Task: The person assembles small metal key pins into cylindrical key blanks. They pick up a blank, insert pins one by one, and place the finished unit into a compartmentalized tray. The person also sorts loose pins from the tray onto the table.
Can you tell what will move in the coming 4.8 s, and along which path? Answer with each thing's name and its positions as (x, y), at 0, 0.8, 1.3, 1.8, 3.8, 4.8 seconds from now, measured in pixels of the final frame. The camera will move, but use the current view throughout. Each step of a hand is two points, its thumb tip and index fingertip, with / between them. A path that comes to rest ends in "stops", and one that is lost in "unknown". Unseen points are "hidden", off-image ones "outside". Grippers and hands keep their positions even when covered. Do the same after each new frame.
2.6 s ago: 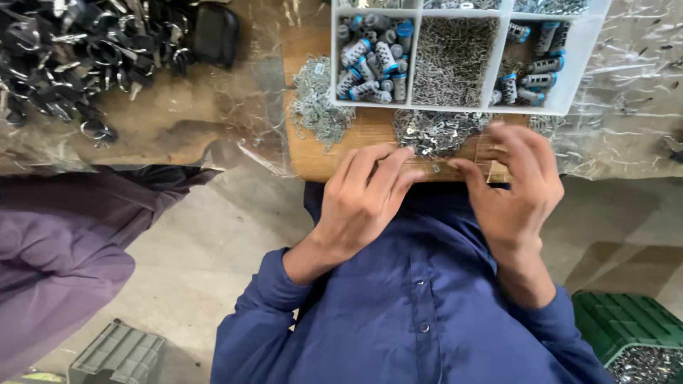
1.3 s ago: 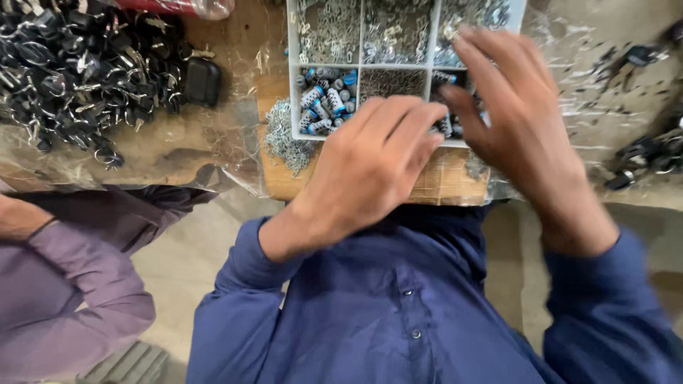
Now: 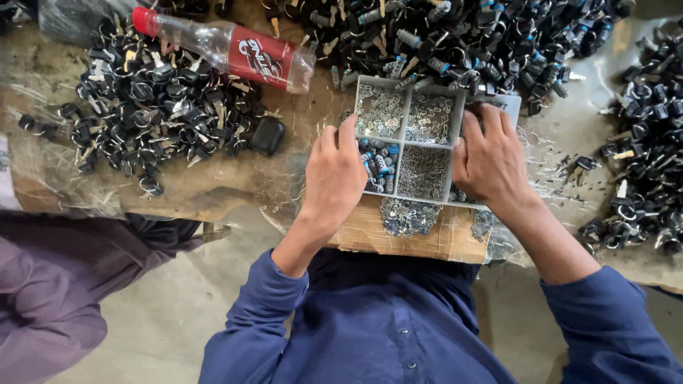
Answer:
clear plastic compartment tray: (429, 145) (431, 143) (428, 143) (428, 145) (431, 162) (431, 162)
left hand: (350, 149)/(352, 116) (352, 147)/(354, 115) (355, 145)/(353, 115) (356, 146)/(353, 115) (409, 222)/(414, 212) (476, 257)/(485, 218)
right hand: (462, 142)/(465, 120) (455, 125)/(473, 133) (453, 124)/(473, 146) (453, 118)/(476, 149) unknown

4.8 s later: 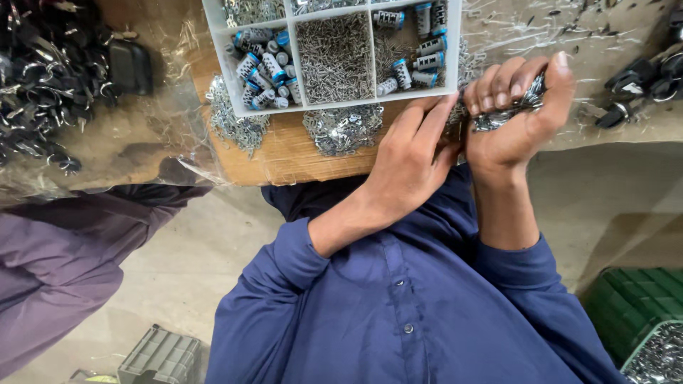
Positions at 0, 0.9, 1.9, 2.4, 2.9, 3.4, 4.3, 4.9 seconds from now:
handful of small metal wafers: (510, 105) (483, 108) (446, 102) stops
left hand: (453, 148)/(452, 91) (450, 141)/(452, 93) (433, 160)/(453, 125) (427, 165)/(439, 143) (420, 161)/(420, 119) (422, 155)/(424, 110) (420, 162)/(433, 110) (364, 262)/(398, 217)
right hand: (570, 60)/(522, 101) (575, 88)/(518, 70) (671, 96)/outside (510, 92)/(506, 65) (512, 89)/(500, 61) (511, 86)/(497, 58) (516, 76)/(506, 43) (364, 184)/(350, 156)

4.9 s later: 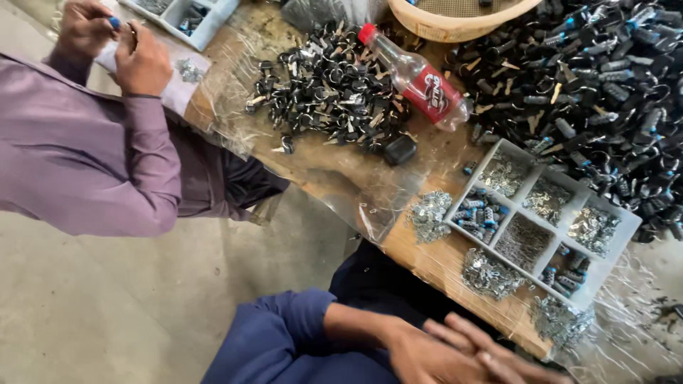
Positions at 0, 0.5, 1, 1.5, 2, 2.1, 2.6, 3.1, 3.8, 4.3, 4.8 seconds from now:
blue-capped slotted lock cylinder: hidden hidden hidden hidden hidden hidden hidden hidden (565, 266) (554, 261) (549, 269)
left hand: outside/(509, 377) (472, 357)/outside (478, 329)/(474, 374) (468, 372)/(466, 383) (456, 342)/(476, 348) (451, 341)/(471, 348) (465, 289)/(473, 279) (500, 244)/(515, 225) (524, 258)/(524, 247) (532, 256)/(538, 249) (547, 258)/(549, 252)
right hand: (471, 332)/(474, 307) (468, 370)/(476, 325) outside/(463, 319) outside/(433, 321) (442, 362)/(422, 301) (438, 360)/(422, 303) (596, 362)/(586, 366) (561, 294)/(571, 280) (572, 268)/(576, 252) (537, 272)/(565, 259) (540, 274)/(563, 265)

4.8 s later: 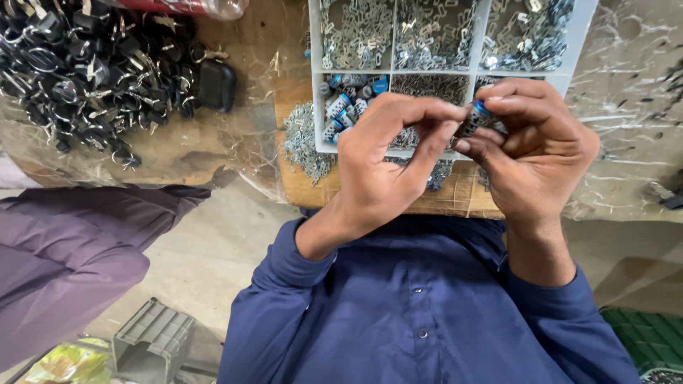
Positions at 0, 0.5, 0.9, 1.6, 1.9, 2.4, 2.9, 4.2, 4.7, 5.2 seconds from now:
blue-capped slotted lock cylinder: (475, 117) (463, 126) (464, 126) (457, 130) (458, 132) (462, 126) (452, 133) (464, 124) (470, 110) (463, 121)
left hand: (449, 122)/(447, 113) (447, 134)/(442, 124) (442, 133)/(439, 127) (439, 137)/(424, 137) (438, 136)/(422, 135) (439, 131)/(422, 135) (437, 138)/(422, 125) (451, 130)/(443, 124) (434, 116)/(429, 110) (443, 128)/(435, 121)
right hand: (467, 128)/(492, 101) (457, 132)/(479, 121) (457, 133)/(485, 111) (451, 135)/(474, 122) (448, 137)/(478, 120) (449, 132)/(475, 114) (444, 143)/(463, 125) (449, 129)/(481, 120) (452, 123)/(489, 98) (447, 128)/(481, 116)

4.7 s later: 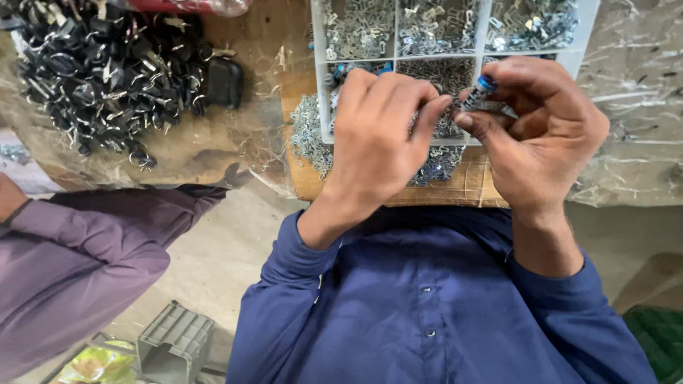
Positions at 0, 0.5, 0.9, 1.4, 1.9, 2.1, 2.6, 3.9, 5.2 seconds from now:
blue-capped slotted lock cylinder: (478, 93) (471, 106) (471, 109) (458, 105) (476, 94) (479, 93) (477, 93) (493, 90) (526, 236)
left hand: (441, 101)/(435, 95) (451, 112)/(442, 104) (448, 120)/(442, 111) (430, 115)/(428, 106) (451, 105)/(445, 83) (446, 100)/(440, 93) (443, 101)/(435, 96) (455, 112)/(442, 100) (537, 211)/(609, 189)
right hand: (460, 108)/(498, 79) (455, 114)/(490, 99) (455, 116)/(488, 104) (452, 120)/(481, 102) (465, 107)/(491, 80) (468, 106)/(496, 78) (470, 105)/(494, 81) (478, 104)/(513, 69) (520, 246)/(544, 229)

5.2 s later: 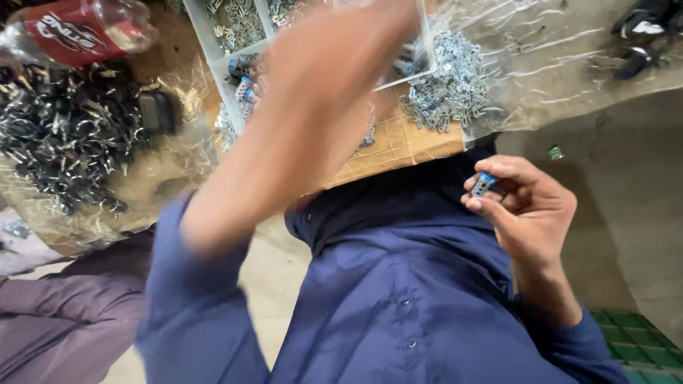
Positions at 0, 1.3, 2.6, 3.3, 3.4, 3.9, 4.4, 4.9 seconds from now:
blue-capped slotted lock cylinder: (482, 185) (499, 172) (422, 194) (406, 193) (402, 192) (401, 193) (394, 199) (412, 197)
left hand: (372, 97)/(403, 39) (388, 175)/(388, 146) (338, 190)/(336, 181) (322, 189)/(318, 178) (322, 188)/(315, 180) (322, 195)/(312, 173) (329, 201)/(323, 194) (395, 193)/(387, 184)
right hand: (480, 197)/(496, 171) (487, 188)/(514, 156) (420, 207)/(427, 178) (403, 205)/(408, 176) (401, 206)/(405, 176) (399, 207)/(402, 181) (394, 211)/(396, 182) (411, 210)/(414, 180)

